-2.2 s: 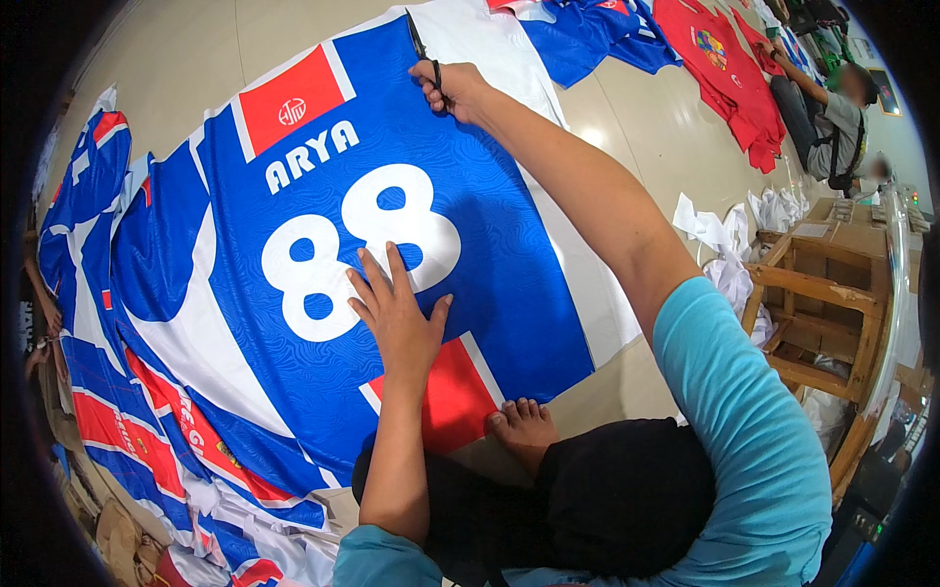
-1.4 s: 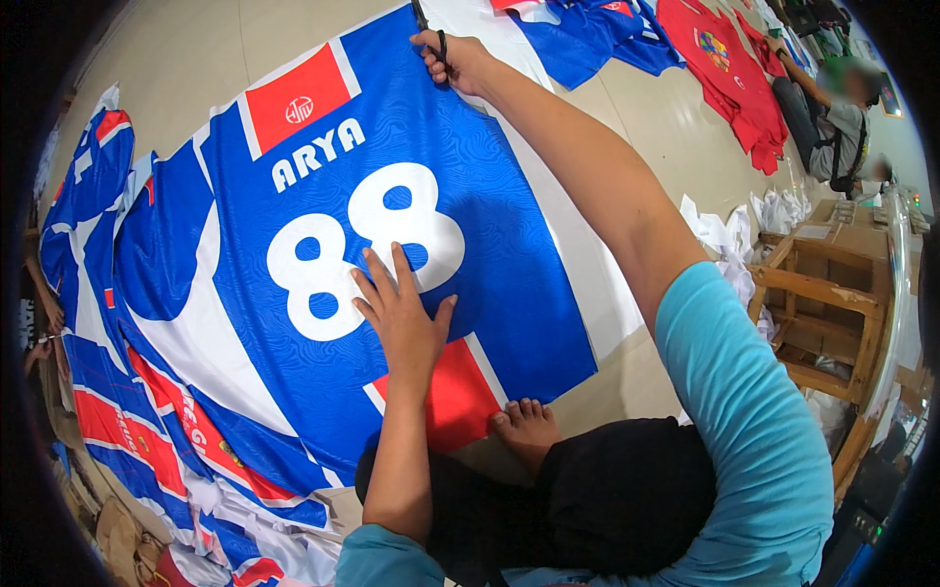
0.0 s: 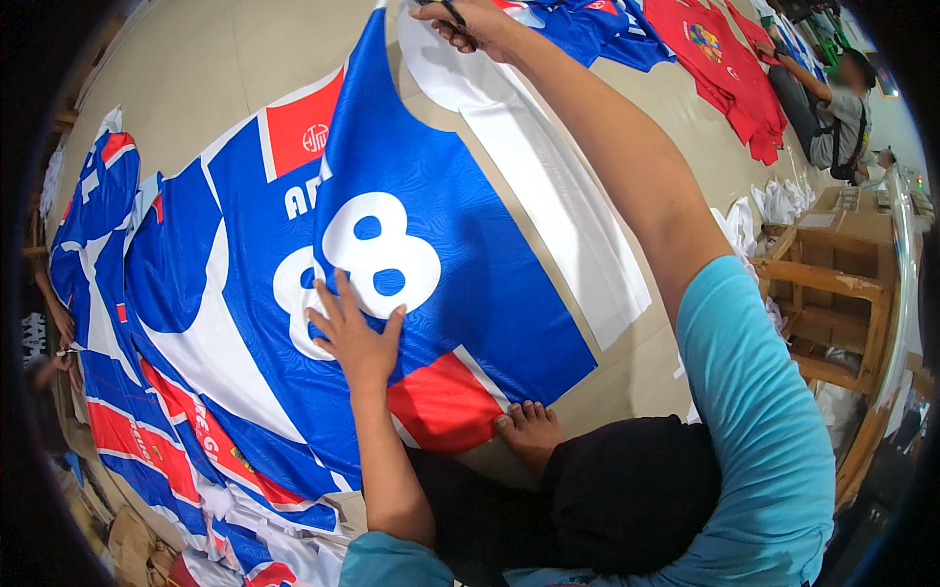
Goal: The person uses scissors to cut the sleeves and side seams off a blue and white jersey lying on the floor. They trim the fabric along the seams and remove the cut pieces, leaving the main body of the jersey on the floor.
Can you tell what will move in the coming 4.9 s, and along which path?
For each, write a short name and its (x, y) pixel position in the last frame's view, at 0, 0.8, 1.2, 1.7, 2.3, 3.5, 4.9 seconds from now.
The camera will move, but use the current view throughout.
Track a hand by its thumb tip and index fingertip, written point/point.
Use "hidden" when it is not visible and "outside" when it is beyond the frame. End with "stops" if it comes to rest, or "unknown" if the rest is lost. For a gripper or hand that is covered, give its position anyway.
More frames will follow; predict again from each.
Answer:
black scissors: (448, 10) (652, 280) (648, 352) (627, 340) hidden (661, 433) (661, 433)
blue and white jersey fabric printed ARYA 88: (305, 301) (298, 316) (350, 323) (325, 297) (311, 308) hidden (436, 260)
white fabric strip: (551, 198) (610, 247) (671, 367) stops
left hand: (401, 313)/(337, 271) (422, 313)/(355, 275) (508, 318)/(465, 270) (289, 432)/(268, 439) (271, 410)/(272, 398) unknown
right hand: (416, 11)/(439, 28) (644, 302)/(657, 290) (637, 359)/(645, 365) (622, 379)/(623, 383) (569, 352)/(569, 343) unknown

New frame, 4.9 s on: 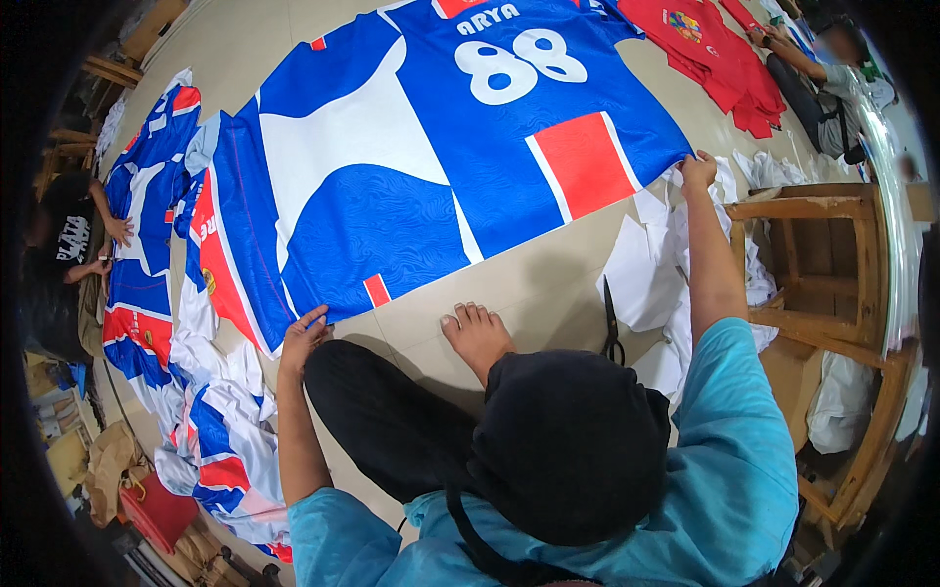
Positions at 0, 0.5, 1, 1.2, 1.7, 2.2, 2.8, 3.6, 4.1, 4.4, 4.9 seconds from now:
black scissors: (611, 323) (611, 323) (611, 323) (611, 323) (618, 327) (611, 324) (611, 344) (528, 338) (520, 327) stops
blue and white jersey fabric printed ARYA 88: (426, 154) (443, 172) (443, 172) (443, 172) (443, 172) (443, 172) (443, 172) (449, 196) (454, 206) stops
left hand: (322, 316)/(327, 308) (289, 297)/(282, 286) (323, 342)/(291, 309) (311, 338)/(291, 321) (450, 288)/(441, 273) (445, 298)/(444, 285) (463, 303)/(459, 285) (466, 295)/(464, 290) stops
right hand: (688, 155)/(698, 151) (629, 144)/(643, 124) (601, 176)/(618, 150) (615, 255)/(625, 248) (612, 353)/(622, 336) (601, 348)/(612, 335) (593, 346)/(588, 358) (529, 365)/(532, 373) (520, 351)/(525, 363) stops

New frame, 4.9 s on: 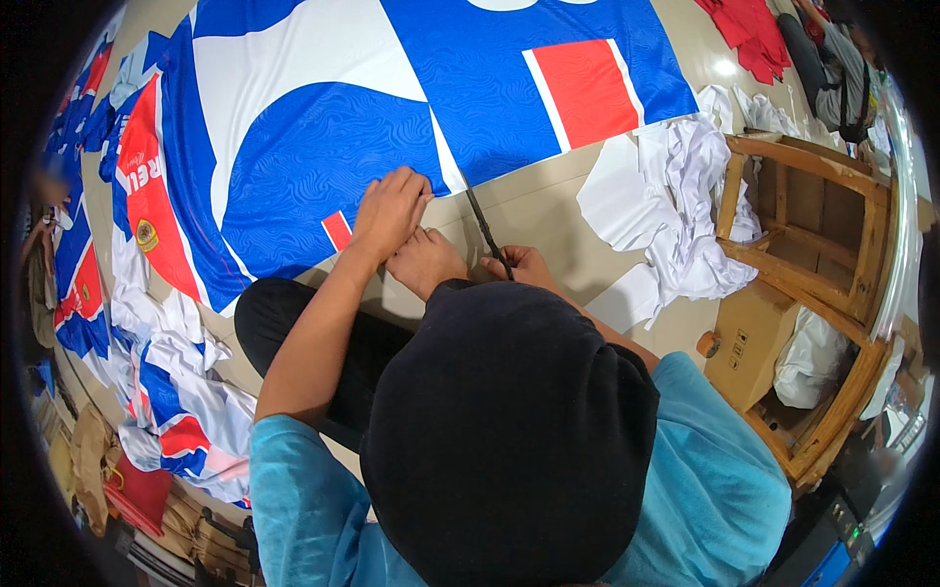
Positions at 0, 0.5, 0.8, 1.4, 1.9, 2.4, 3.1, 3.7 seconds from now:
black scissors: (488, 235) (488, 235) (485, 228) (480, 218) (480, 217) (473, 200) (471, 194) (464, 177)
right hand: (484, 261)/(493, 275) (487, 262)/(498, 276) (485, 259)/(496, 273) (475, 239)/(493, 258) (476, 239)/(492, 257) (469, 224)/(484, 239) (466, 219)/(482, 235) (459, 203)/(477, 219)

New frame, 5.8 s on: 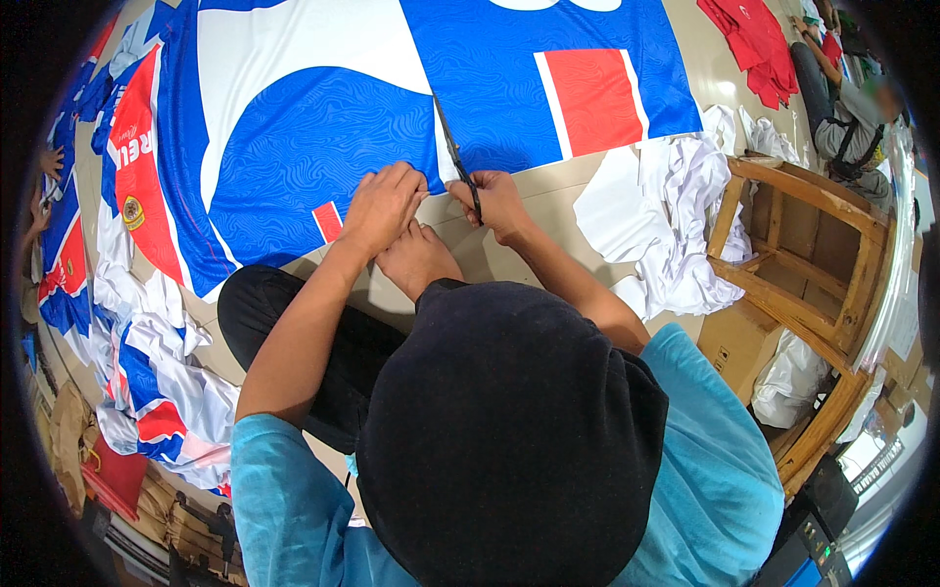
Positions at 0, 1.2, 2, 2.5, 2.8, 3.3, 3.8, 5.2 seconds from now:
black scissors: (457, 161) (445, 129) (445, 123) (440, 106) (439, 106) (435, 90) (432, 86) (427, 61)
right hand: (447, 185)/(465, 200) (438, 157)/(457, 173) (435, 149)/(456, 163) (430, 132)/(448, 145) (430, 136)/(448, 147) (422, 109)/(437, 122) (417, 107)/(432, 121) (412, 79)/(427, 92)

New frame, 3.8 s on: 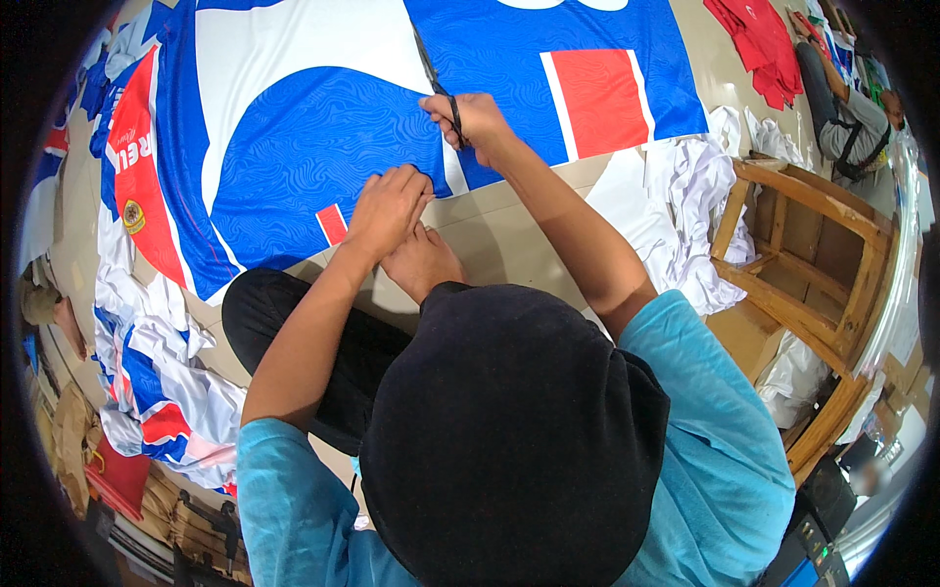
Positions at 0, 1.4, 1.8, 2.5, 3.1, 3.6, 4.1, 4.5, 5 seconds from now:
black scissors: (438, 85) (433, 60) (429, 53) (425, 40) (426, 40) (422, 29) (422, 30) (426, 26) (422, 19)
right hand: (423, 106)/(438, 121) (417, 78)/(433, 92) (413, 69)/(427, 83) (407, 53)/(423, 68) (409, 60)/(424, 68) (401, 37)/(416, 48) (401, 42)/(416, 51) (400, 26)/(413, 35) (396, 29)/(410, 35)

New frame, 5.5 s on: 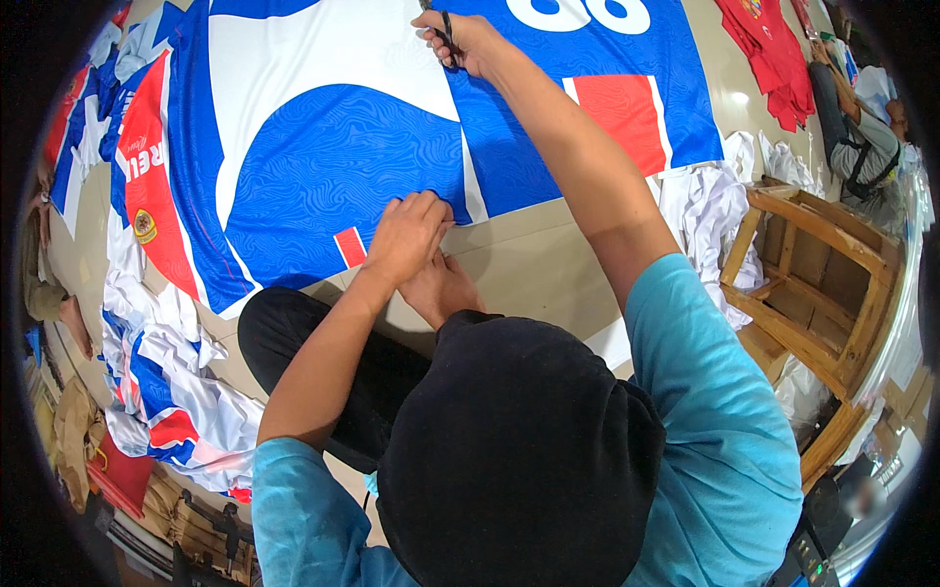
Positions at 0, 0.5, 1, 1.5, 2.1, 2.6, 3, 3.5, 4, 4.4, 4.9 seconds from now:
black scissors: (439, 23) (439, 25) (442, 22) (439, 24) (544, 66) (608, 205) (658, 112) (671, 78) (651, 110) (664, 140) (532, 198)
blue and white jersey fabric printed ARYA 88: (433, 109) (433, 108) (433, 110) (432, 112) (298, 100) (411, 121) (422, 147) (410, 150) (426, 138) (437, 148) (441, 151)
left hand: (448, 226)/(445, 219) (448, 227)/(444, 220) (449, 226)/(446, 219) (448, 226)/(446, 219) (268, 141)/(261, 143) (414, 311)/(408, 298) (288, 160)/(270, 119) (257, 257)/(234, 270) (373, 168)/(335, 133) (407, 201)/(372, 160) (424, 243)/(412, 232)
right hand: (412, 24)/(429, 34) (412, 24)/(430, 35) (410, 9)/(429, 18) (407, 10)/(424, 19) (534, 106)/(557, 102) (601, 239)/(616, 226) (640, 138)/(654, 135) (659, 94)/(684, 101) (635, 131)/(663, 136) (640, 159)/(667, 166) (517, 226)/(540, 218)

